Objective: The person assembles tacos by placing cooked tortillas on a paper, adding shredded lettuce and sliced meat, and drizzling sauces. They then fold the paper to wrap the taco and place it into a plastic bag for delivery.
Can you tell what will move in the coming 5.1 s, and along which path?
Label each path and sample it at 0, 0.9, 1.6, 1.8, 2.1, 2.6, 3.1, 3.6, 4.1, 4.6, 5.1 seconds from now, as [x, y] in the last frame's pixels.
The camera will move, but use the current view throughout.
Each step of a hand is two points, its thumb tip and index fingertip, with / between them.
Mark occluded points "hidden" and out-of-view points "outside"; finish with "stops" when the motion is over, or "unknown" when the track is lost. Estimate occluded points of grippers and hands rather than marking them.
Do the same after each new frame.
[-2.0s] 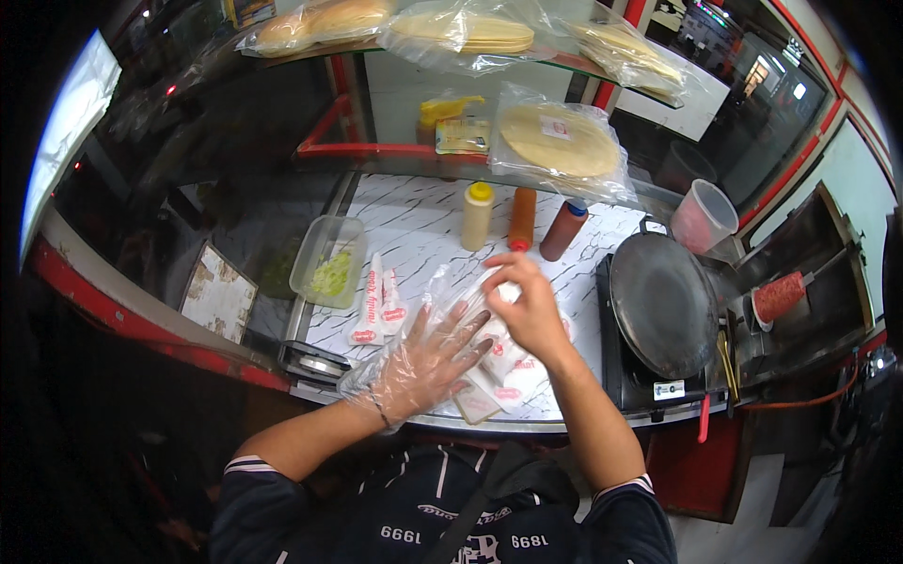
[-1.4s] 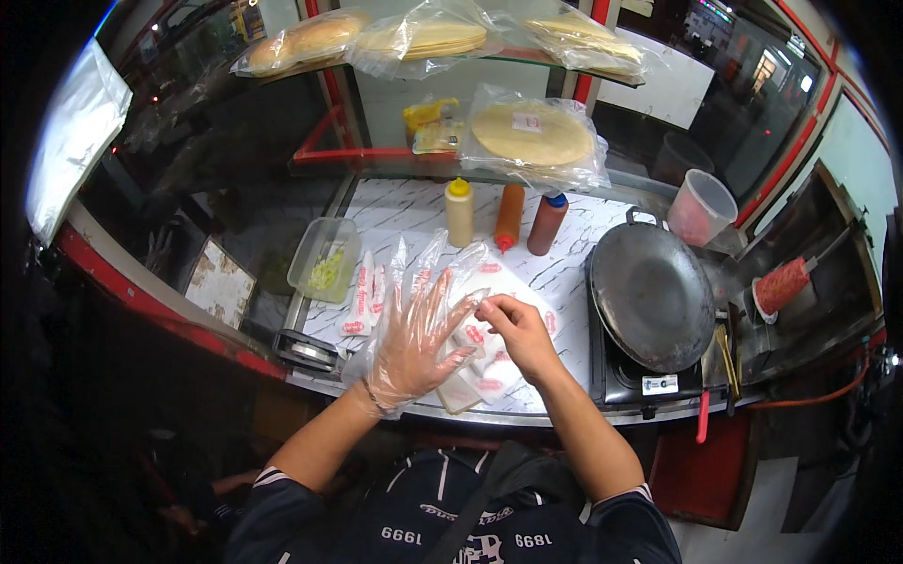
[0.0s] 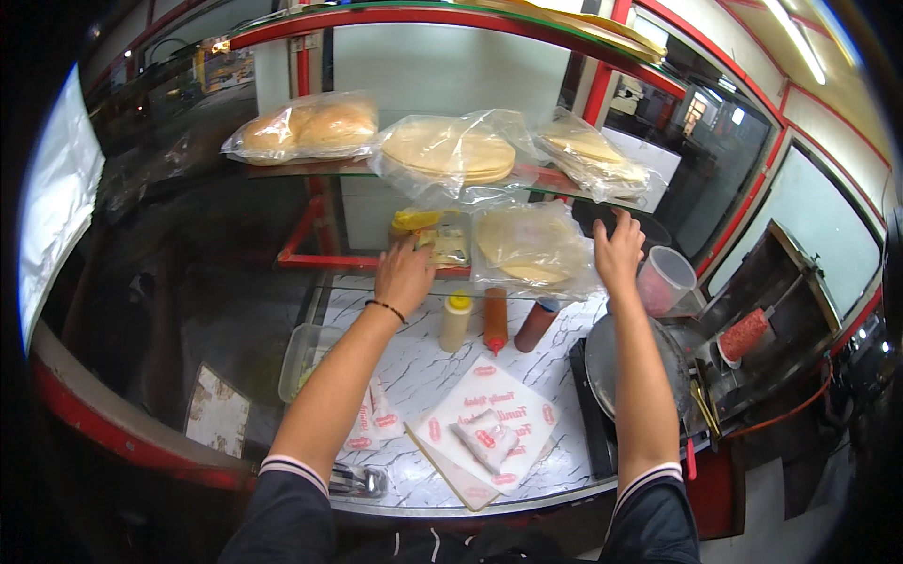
small yellow-green packet: [444, 247] hidden hidden hidden hidden [534, 243] stops
translucent white carrier bag: hidden hidden hidden hidden hidden hidden hidden [246, 458] [491, 506] [477, 524] [446, 493]
left hand: [429, 260]/[429, 243] [436, 361]/[440, 344] [396, 523]/[392, 513] [395, 533]/[388, 523] [390, 545]/[378, 536] [290, 525]/[284, 512] [326, 543]/[321, 529] outside [459, 501]/[456, 481] [432, 531]/[419, 509] [385, 523]/[361, 504]
right hand: [590, 227]/[607, 215] [743, 466]/[747, 463] [731, 422]/[735, 425] [730, 417]/[732, 422] unknown

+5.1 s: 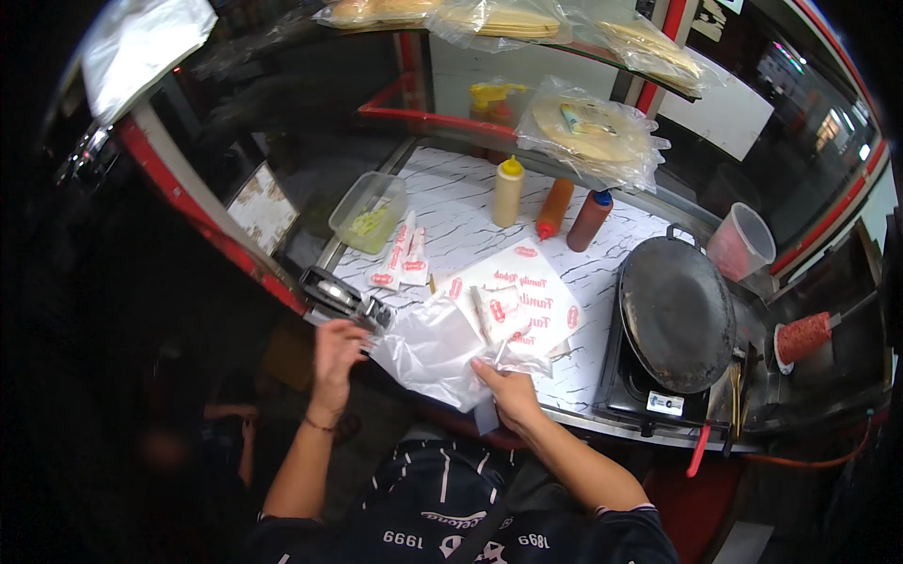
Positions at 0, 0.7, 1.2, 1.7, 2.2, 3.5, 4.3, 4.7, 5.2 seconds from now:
translucent white carrier bag: [437, 352] [447, 343] [479, 218] [542, 316] [553, 318] [529, 306] [542, 317] [536, 294] [537, 298]
square paper-wrapped food parcel: [498, 313] [498, 313] [525, 341] [558, 310] [548, 304] [548, 304] [548, 304] [548, 304] hidden
shorter paper-wrapped kebab roll: [416, 259] [416, 259] [416, 259] [416, 259] [419, 253] [522, 289] hidden hidden hidden
longer paper-wrapped kebab roll: [395, 254] [395, 254] [395, 254] [395, 254] [395, 254] [395, 254] [415, 265] [532, 379] [529, 298]
left hand: [358, 342]/[348, 320] [415, 318]/[430, 296] [461, 258]/[461, 224] [507, 370]/[508, 355] [517, 382]/[519, 369] [502, 344]/[501, 337] [508, 357]/[515, 348] [505, 320]/[514, 313] [509, 264]/[521, 257]
right hand: [469, 369]/[471, 365] [514, 309]/[513, 325] [524, 340]/[538, 325] [559, 325]/[565, 327] [414, 267]/[431, 240] [524, 309]/[532, 299] [404, 257]/[427, 242] [521, 404]/[547, 367] [575, 339]/[579, 323]

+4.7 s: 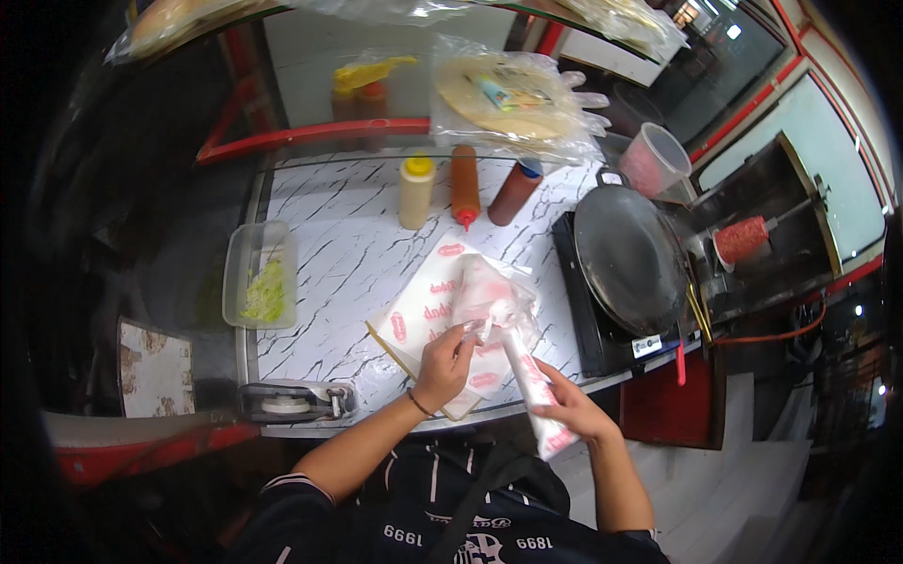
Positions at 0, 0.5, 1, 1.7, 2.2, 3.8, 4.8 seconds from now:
translucent white carrier bag: [492, 299] [495, 302] [537, 343] [370, 553] [361, 553] hidden hidden
longer paper-wrapped kebab roll: [536, 392] [494, 311] hidden hidden hidden hidden hidden
stack of printed wrapping papers: [449, 324] [449, 324] [449, 324] [449, 324] [449, 324] [527, 259] hidden
left hand: [472, 340]/[478, 328] [457, 284]/[464, 268] [568, 252]/[595, 225] [356, 541]/[351, 516] [352, 537]/[349, 516] [400, 433]/[407, 419] [269, 437]/[280, 424]
right hand: [532, 414]/[530, 362] [545, 324]/[542, 307] [565, 258]/[587, 233] outside outside [548, 205]/[543, 192] unknown

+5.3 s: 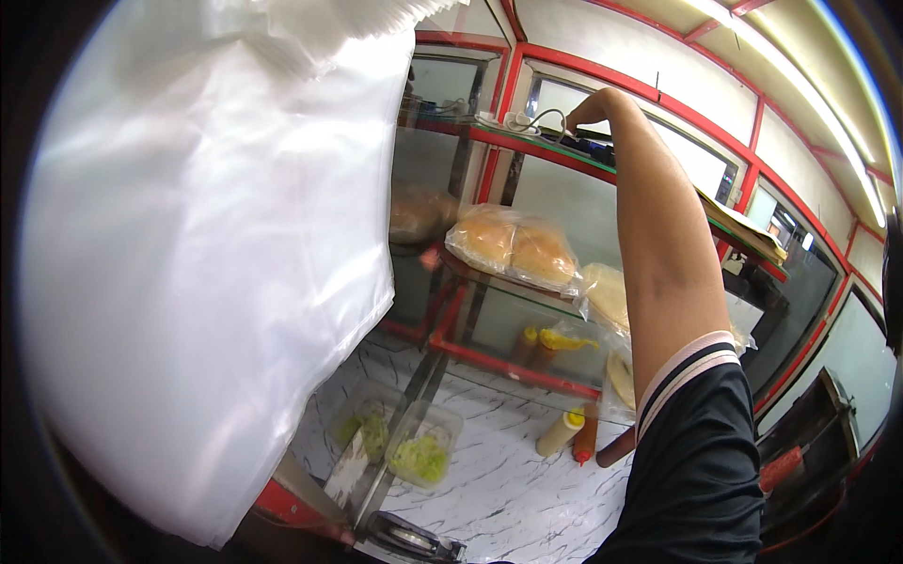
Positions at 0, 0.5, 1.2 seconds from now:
black smartphone: [590, 138] [706, 76] [710, 539]
left hand: [337, 556]/[346, 551] outside [531, 118]/[550, 108]
right hand: [562, 128]/[570, 120] [696, 91]/[713, 51] outside/[725, 507]

